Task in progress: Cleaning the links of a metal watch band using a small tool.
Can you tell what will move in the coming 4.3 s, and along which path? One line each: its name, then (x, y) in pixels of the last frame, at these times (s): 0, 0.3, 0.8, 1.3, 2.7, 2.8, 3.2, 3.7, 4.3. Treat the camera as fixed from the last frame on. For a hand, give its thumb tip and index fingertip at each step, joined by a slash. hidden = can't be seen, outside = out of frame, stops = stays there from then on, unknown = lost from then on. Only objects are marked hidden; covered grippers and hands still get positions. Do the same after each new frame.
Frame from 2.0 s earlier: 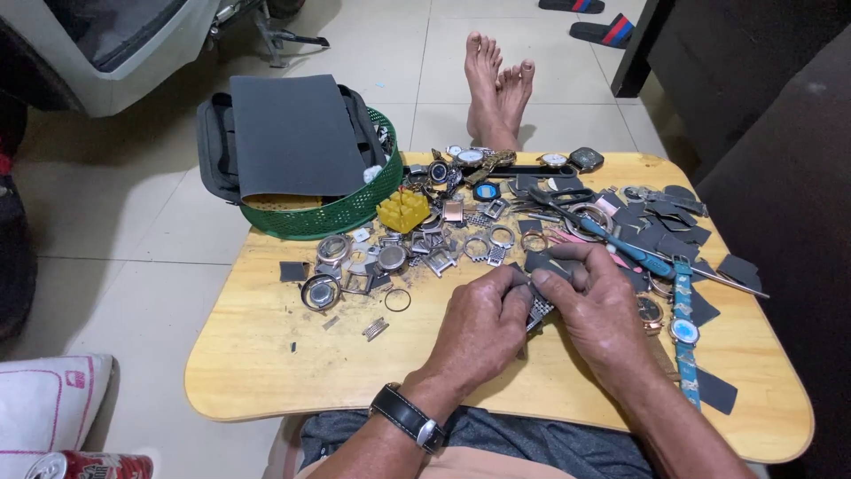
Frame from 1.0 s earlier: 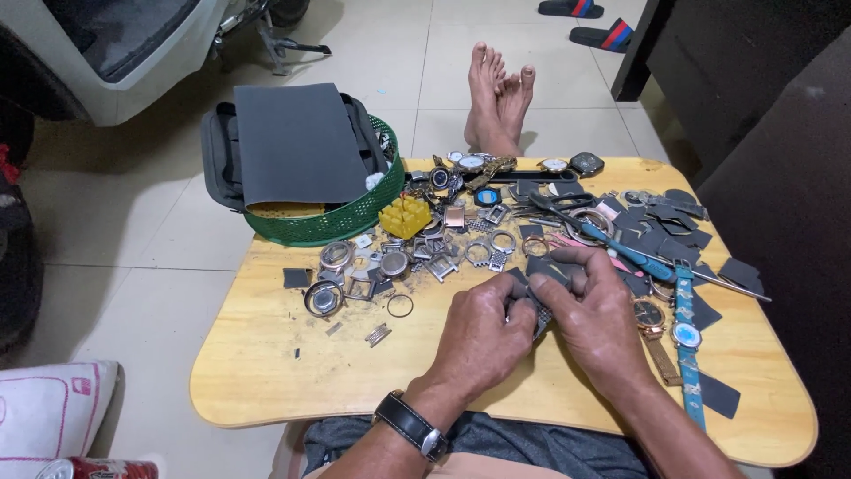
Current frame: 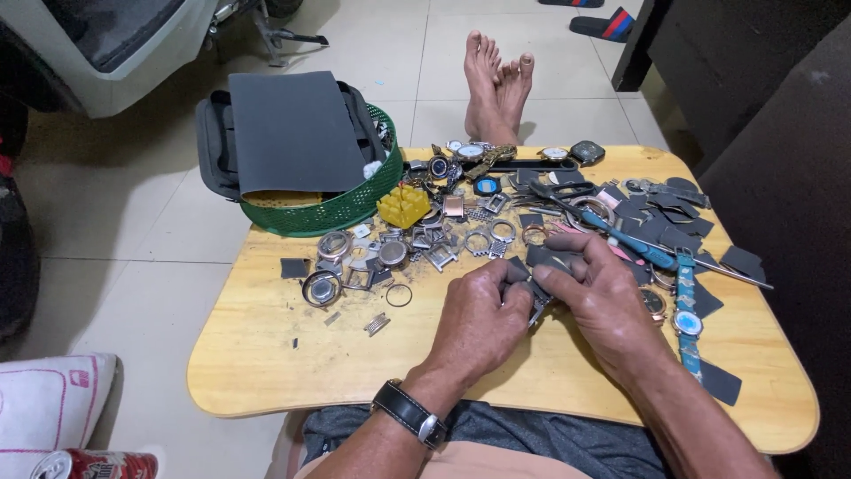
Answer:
silver metal link watch band: (539, 302) (538, 300) (537, 291) (533, 274) (539, 299) stops
small dark gray sandpaper piece: (547, 261) (548, 259) (549, 255) (564, 254) (554, 256) (548, 257) (541, 264) (537, 273) (544, 264)
left hand: (516, 294)/(531, 296) (518, 292)/(532, 294) (514, 285)/(528, 280) (512, 278)/(522, 273) (516, 285)/(531, 287) stops
right hand: (529, 273)/(545, 239) (528, 273)/(547, 236) (538, 265)/(559, 235) (537, 270)/(556, 231) (531, 260)/(551, 233) (536, 262)/(551, 242) (553, 259)/(547, 236) (548, 266)/(543, 250) (537, 270)/(529, 248)

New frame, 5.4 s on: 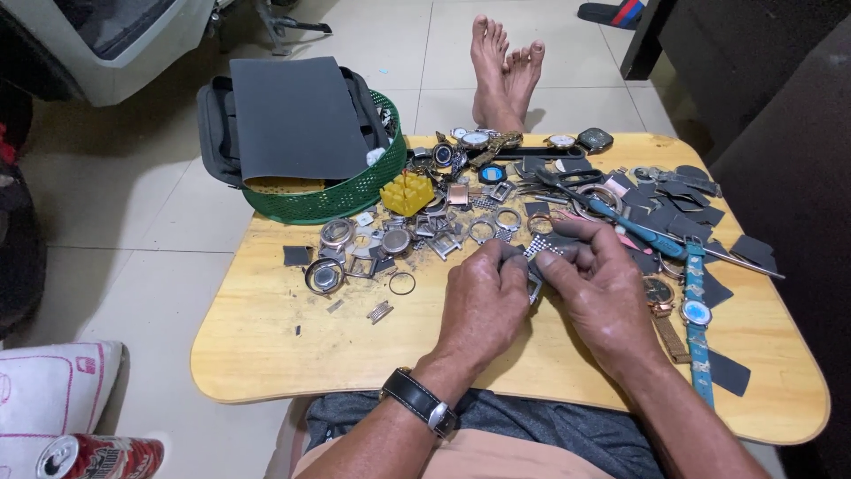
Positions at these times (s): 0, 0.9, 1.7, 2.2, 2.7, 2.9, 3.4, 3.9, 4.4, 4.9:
silver metal link watch band: (535, 266) (543, 285) (539, 275) (547, 298) (539, 277) (548, 290) (541, 276) (538, 290) (540, 282) (531, 275)
left hand: (512, 265)/(526, 266) (522, 274)/(536, 276) (517, 268)/(530, 267) (538, 293)/(543, 273) (530, 280)/(538, 264) (538, 289)/(547, 272) (535, 279)/(542, 266) (533, 281)/(537, 266) (533, 280)/(538, 265) (522, 272)/(530, 257)
right hand: (537, 257)/(553, 225) (546, 248)/(562, 225) (549, 240)/(568, 223) (544, 240)/(566, 221) (551, 250)/(568, 224) (554, 241)/(574, 223) (558, 238)/(576, 223) (537, 254)/(547, 229) (545, 248)/(567, 220) (543, 253)/(562, 221)

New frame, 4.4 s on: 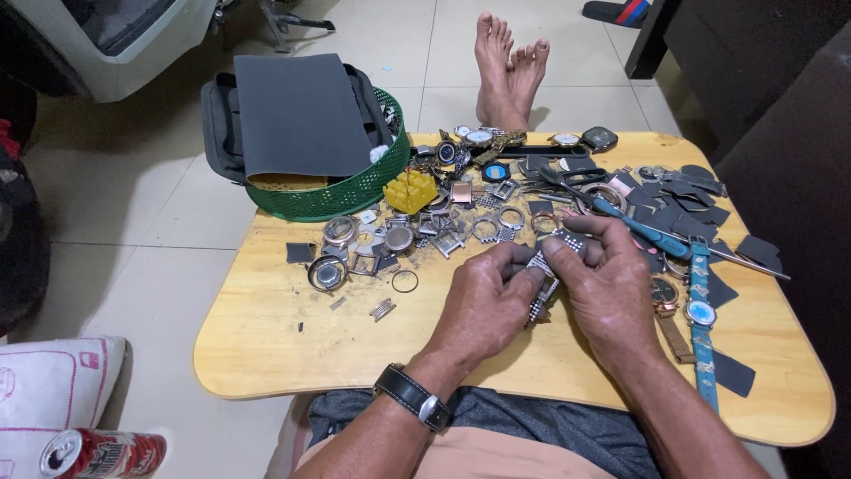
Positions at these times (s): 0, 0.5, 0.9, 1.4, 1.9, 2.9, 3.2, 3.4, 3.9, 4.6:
small dark gray sandpaper piece: (561, 239) (570, 242) (573, 242) (547, 244) (556, 243) (578, 244) (550, 243) (568, 243) (579, 240) (561, 248)
left hand: (538, 278)/(543, 263) (527, 269)/(535, 255) (534, 269)/(544, 258) (544, 283)/(557, 270) (535, 282)/(546, 267) (541, 267)/(546, 261) (539, 270)/(545, 269) (523, 261)/(533, 267) (525, 261)/(537, 270) (529, 268)/(540, 278)
right hand: (550, 246)/(572, 218) (548, 251)/(567, 219) (544, 249)/(568, 218) (556, 233)/(564, 219) (546, 249)/(565, 225) (557, 236)/(574, 221) (562, 230)/(581, 221) (545, 250)/(568, 224) (562, 235)/(581, 219) (545, 252)/(559, 230)

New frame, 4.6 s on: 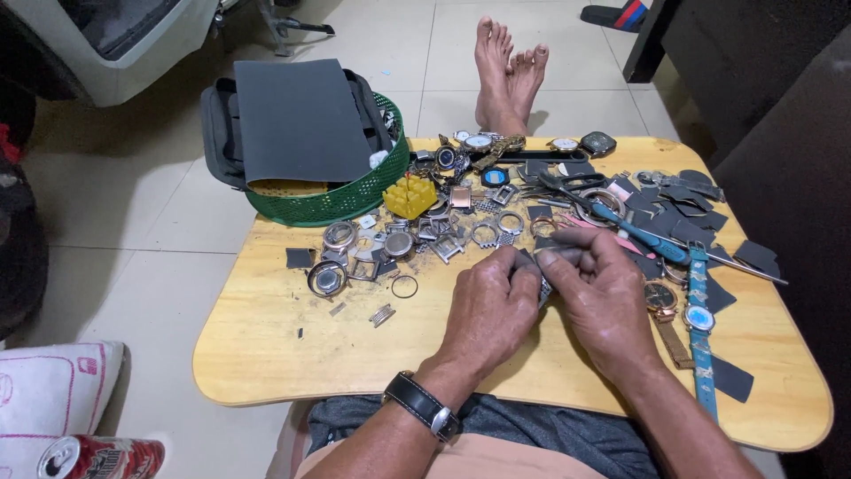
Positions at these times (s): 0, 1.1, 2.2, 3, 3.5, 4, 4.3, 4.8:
left hand: (527, 275)/(538, 284) (517, 266)/(534, 268) (527, 284)/(539, 266) (532, 285)/(540, 268) (531, 286)/(546, 284) stops
right hand: (543, 258)/(556, 236) (546, 245)/(559, 226) (529, 245)/(561, 228) (556, 238)/(578, 225) (541, 246)/(561, 231) (540, 255)/(554, 229) (540, 256)/(556, 233) (549, 245)/(564, 229)

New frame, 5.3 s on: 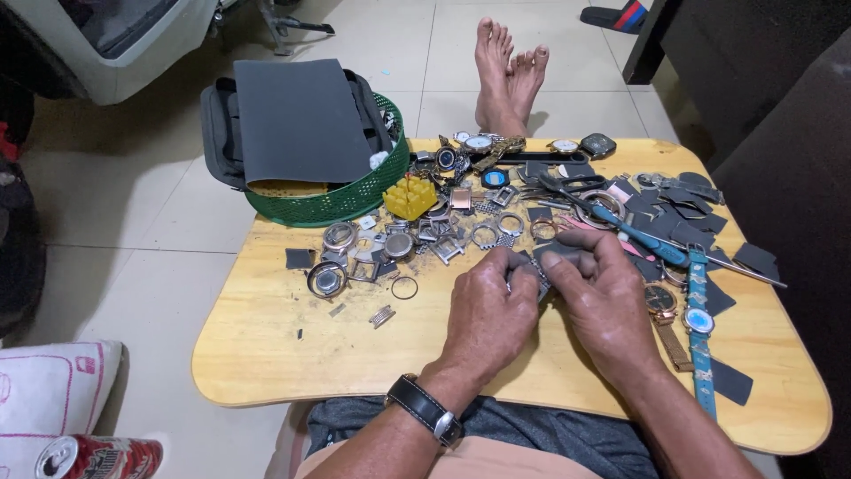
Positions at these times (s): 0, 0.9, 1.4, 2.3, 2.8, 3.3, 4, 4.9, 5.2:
silver metal link watch band: (540, 277) (536, 273) (542, 271) (537, 277) (533, 277) (536, 267) (538, 274) (539, 296) (541, 289)
right hand: (549, 261)/(562, 237) (544, 263)/(566, 227) (563, 244)/(578, 227) (545, 267)/(545, 233) (542, 267)/(555, 224) (549, 251)/(562, 227) (553, 244)/(566, 227) (541, 253)/(555, 232) (540, 249)/(559, 230)

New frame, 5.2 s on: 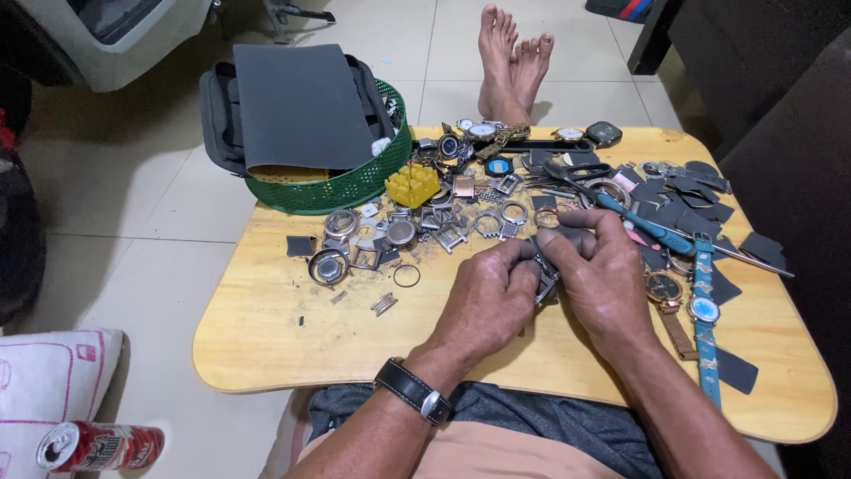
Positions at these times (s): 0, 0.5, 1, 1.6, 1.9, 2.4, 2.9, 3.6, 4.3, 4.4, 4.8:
silver metal link watch band: (545, 277) (546, 273) (539, 258) (534, 258) (540, 260) (550, 269) (552, 281) (552, 278) (548, 279) (549, 279) (550, 271)
small dark gray sandpaper piece: (561, 238) (558, 237) (566, 239) (569, 241) (574, 237) (576, 238) (563, 239) (557, 241) (543, 249) (545, 245) (550, 241)
left hand: (527, 270)/(543, 260) (529, 267)/(542, 254) (515, 261)/(529, 250) (512, 254)/(530, 241) (526, 259)/(539, 251) (531, 262)/(544, 263) (533, 270)/(546, 273) stops

